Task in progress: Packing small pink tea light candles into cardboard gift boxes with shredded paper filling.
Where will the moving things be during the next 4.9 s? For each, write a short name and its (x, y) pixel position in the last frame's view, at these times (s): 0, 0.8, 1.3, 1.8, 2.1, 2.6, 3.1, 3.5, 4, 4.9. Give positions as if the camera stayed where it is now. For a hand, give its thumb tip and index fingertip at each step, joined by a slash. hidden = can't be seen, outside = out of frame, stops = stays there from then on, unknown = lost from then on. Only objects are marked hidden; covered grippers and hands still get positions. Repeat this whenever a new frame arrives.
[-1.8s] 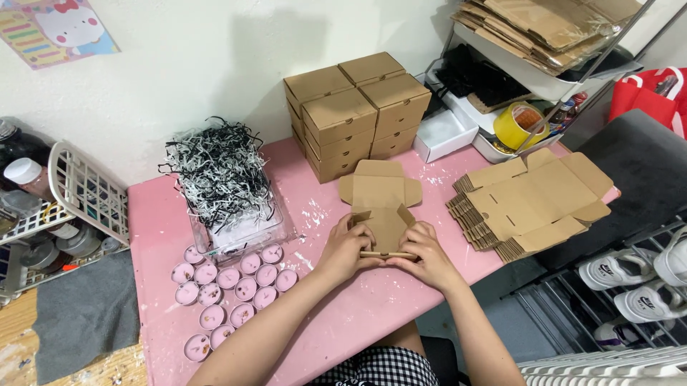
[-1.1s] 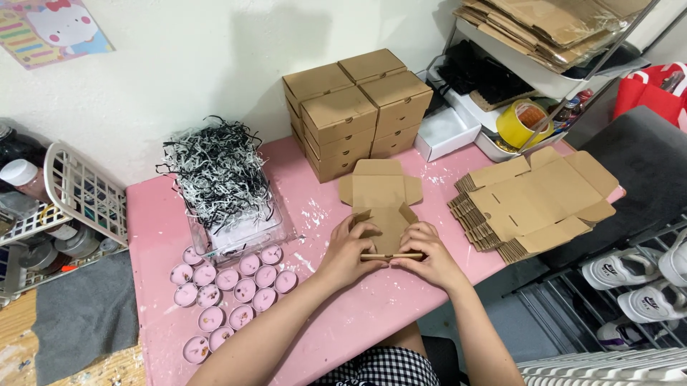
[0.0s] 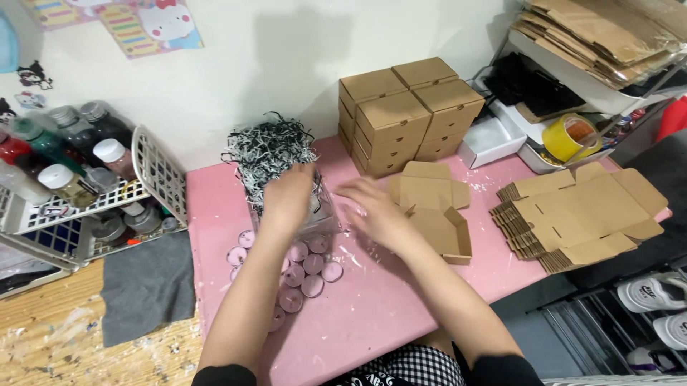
tuft of black and white shredded paper: hidden (296, 175) (325, 152) (461, 194) (470, 210) (450, 213) (431, 232) (433, 233) (435, 235) (430, 228)
left hand: (300, 189)/(307, 171) (287, 188)/(283, 184) (270, 182)/(273, 185) (278, 181)/(285, 168) (444, 249)/(446, 170) (438, 221)/(441, 217) (413, 230)/(400, 214) (404, 244)/(393, 227) (414, 223)/(419, 215) (426, 265)/(419, 241)
right hand: (346, 213)/(337, 192) (305, 175)/(299, 169) (350, 146)/(345, 136) (493, 193)/(486, 181) (494, 211)/(487, 198) (470, 206)/(466, 191) (459, 242)/(449, 225) (433, 190)/(447, 182) (453, 196)/(448, 193) (456, 247)/(444, 248)

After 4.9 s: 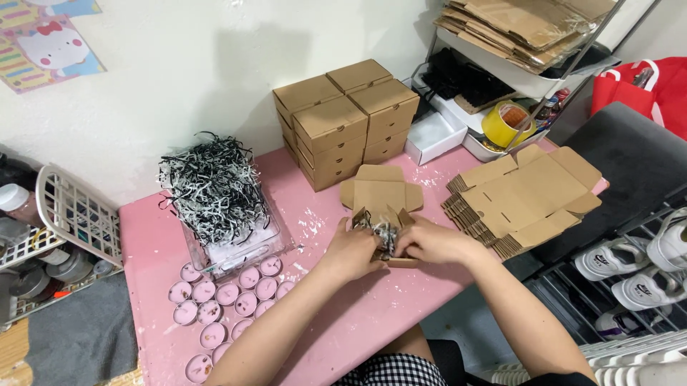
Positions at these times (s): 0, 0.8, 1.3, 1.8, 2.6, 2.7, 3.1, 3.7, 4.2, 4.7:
tuft of black and white shredded paper: (382, 233) (366, 240) (377, 239) stops
small clear plastic bag: hidden hidden hidden (426, 129) (420, 147) (398, 166) (337, 236) (337, 252) (334, 249) (338, 266)
left hand: (382, 270)/(373, 247) (337, 241)/(342, 220) (313, 259)/(309, 241) (294, 297)/(293, 268) (314, 256)/(325, 238) (319, 251)/(320, 220) (330, 216)/(328, 203) (338, 228)/(332, 216) (340, 234)/(337, 211) (327, 244)/(328, 225)
right hand: (409, 248)/(398, 250) (374, 236)/(374, 219) (411, 150)/(409, 143) (411, 141)/(428, 129) (423, 143)/(433, 149) (410, 167)/(420, 160) (355, 227)/(359, 221) (352, 228)/(354, 202) (353, 244)/(351, 235) (344, 246)/(339, 242)

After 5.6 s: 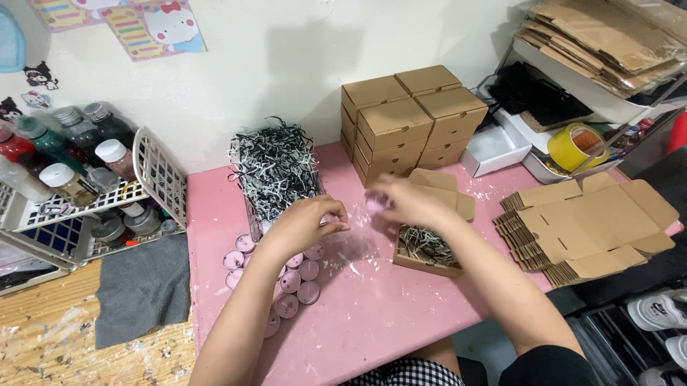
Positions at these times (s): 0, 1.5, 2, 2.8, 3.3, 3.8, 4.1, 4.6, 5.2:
small clear plastic bag: (349, 242) (413, 243) (439, 232) (433, 242) (438, 242) (438, 242) (438, 242) hidden hidden
pink tea light candle: (376, 202) (407, 235) (450, 236) (435, 247) (438, 241) (438, 241) (438, 241) hidden hidden
left hand: (347, 229)/(340, 220) (398, 217)/(393, 210) (417, 225)/(407, 214) (416, 268)/(402, 209) (417, 272)/(411, 216) (422, 263)/(393, 199) (418, 256)/(395, 201) (423, 253)/(397, 203) (415, 254)/(415, 220)
right hand: (374, 214)/(367, 197) (417, 240)/(408, 231) (450, 226)/(443, 220) (449, 228)/(458, 211) (467, 231)/(458, 230) (468, 233)/(459, 225) (470, 235)/(460, 219) (457, 242)/(460, 221) (439, 250)/(444, 230)

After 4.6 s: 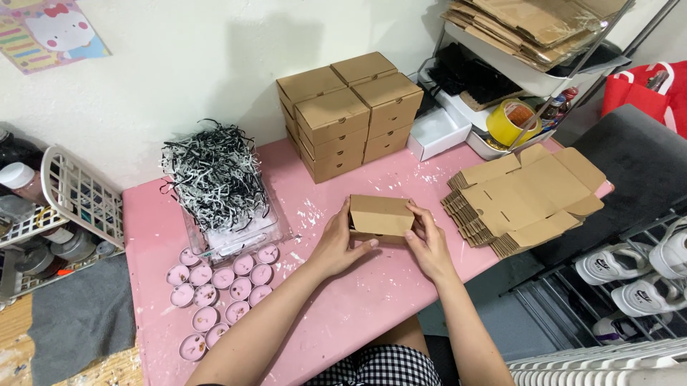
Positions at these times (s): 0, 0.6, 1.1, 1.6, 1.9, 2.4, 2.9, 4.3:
brown cardboard gift box: (381, 220) (378, 218) (377, 188) (304, 71) stops
brown cardboard gift box: (528, 194) (528, 194) (528, 194) (528, 194) (528, 194) (528, 194) (528, 194) (440, 175)
left hand: (376, 244)/(346, 197) (370, 246)/(365, 212) (368, 220)/(361, 186) (302, 96)/(292, 72) (300, 91)/(276, 64) (298, 94)/(275, 80) (394, 161)/(390, 132) (405, 183)/(381, 135)
right hand: (407, 228)/(408, 207) (392, 239)/(394, 218) (394, 214)/(397, 192) (333, 83)/(330, 69) (337, 76)/(332, 58) (386, 90)/(405, 79) (463, 174)/(475, 158) (476, 234)/(467, 217)

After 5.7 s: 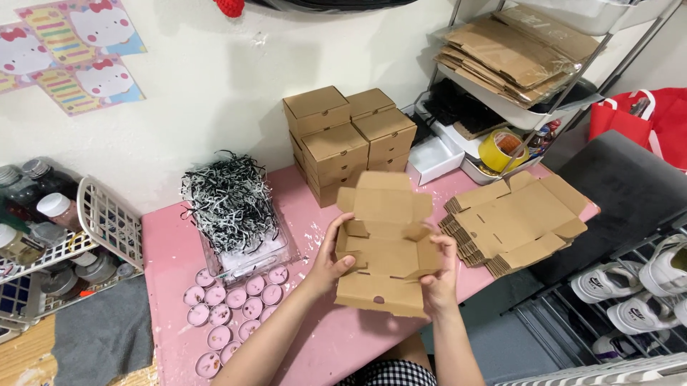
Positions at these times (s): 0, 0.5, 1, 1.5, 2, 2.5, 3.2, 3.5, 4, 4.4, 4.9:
brown cardboard gift box: (384, 247) (388, 250) (384, 230) (384, 228) (384, 238) stops
tuft of black and white shredded paper: hidden hidden hidden hidden hidden hidden hidden (244, 218) (293, 199) (396, 214) (390, 247)
left hand: (353, 260)/(350, 216) (346, 325)/(358, 224) (366, 268)/(351, 231) (363, 251)/(348, 229) (362, 272)/(352, 233) (355, 262)/(340, 236) (223, 244)/(222, 211) (234, 226)/(235, 224) (229, 219)/(233, 224) (236, 238)/(236, 202) (367, 265)/(369, 214)
right hand: (424, 279)/(434, 235) (414, 274)/(427, 227) (405, 266)/(417, 233) (400, 272)/(414, 234) (393, 274)/(411, 244) (391, 264)/(416, 239) (246, 244)/(234, 220) (252, 217)/(246, 209) (325, 196)/(314, 189) (428, 211)/(421, 200) (402, 239)/(397, 229)

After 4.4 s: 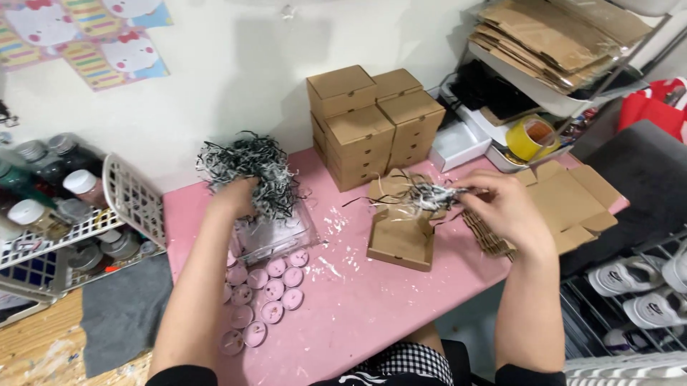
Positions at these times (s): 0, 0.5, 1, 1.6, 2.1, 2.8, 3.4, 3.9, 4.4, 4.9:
brown cardboard gift box: (405, 225) (409, 223) (405, 222) (405, 223) (403, 220) stops
tuft of black and white shredded paper: (427, 197) (417, 231) (396, 235) (400, 241) (403, 243) (408, 234) (398, 235) stops
small clear plastic bag: hidden hidden hidden hidden hidden hidden (451, 142) (407, 199) (369, 230) (364, 252)
left hand: (259, 216)/(259, 180) (395, 247)/(398, 196) (379, 235)/(392, 219) (386, 241)/(396, 219) (396, 243)/(405, 233) (401, 248)/(397, 239) (377, 238)/(377, 219) (399, 202)/(393, 191) (365, 222)/(365, 219) (362, 236)/(359, 225)
right hand: (461, 195)/(454, 184) (430, 223)/(426, 213) (415, 243)/(415, 228) (435, 229)/(437, 214) (417, 233)/(414, 216) (451, 157)/(460, 144) (449, 141)/(454, 140) (412, 198)/(420, 196) (381, 224)/(384, 201) (377, 240)/(377, 229)

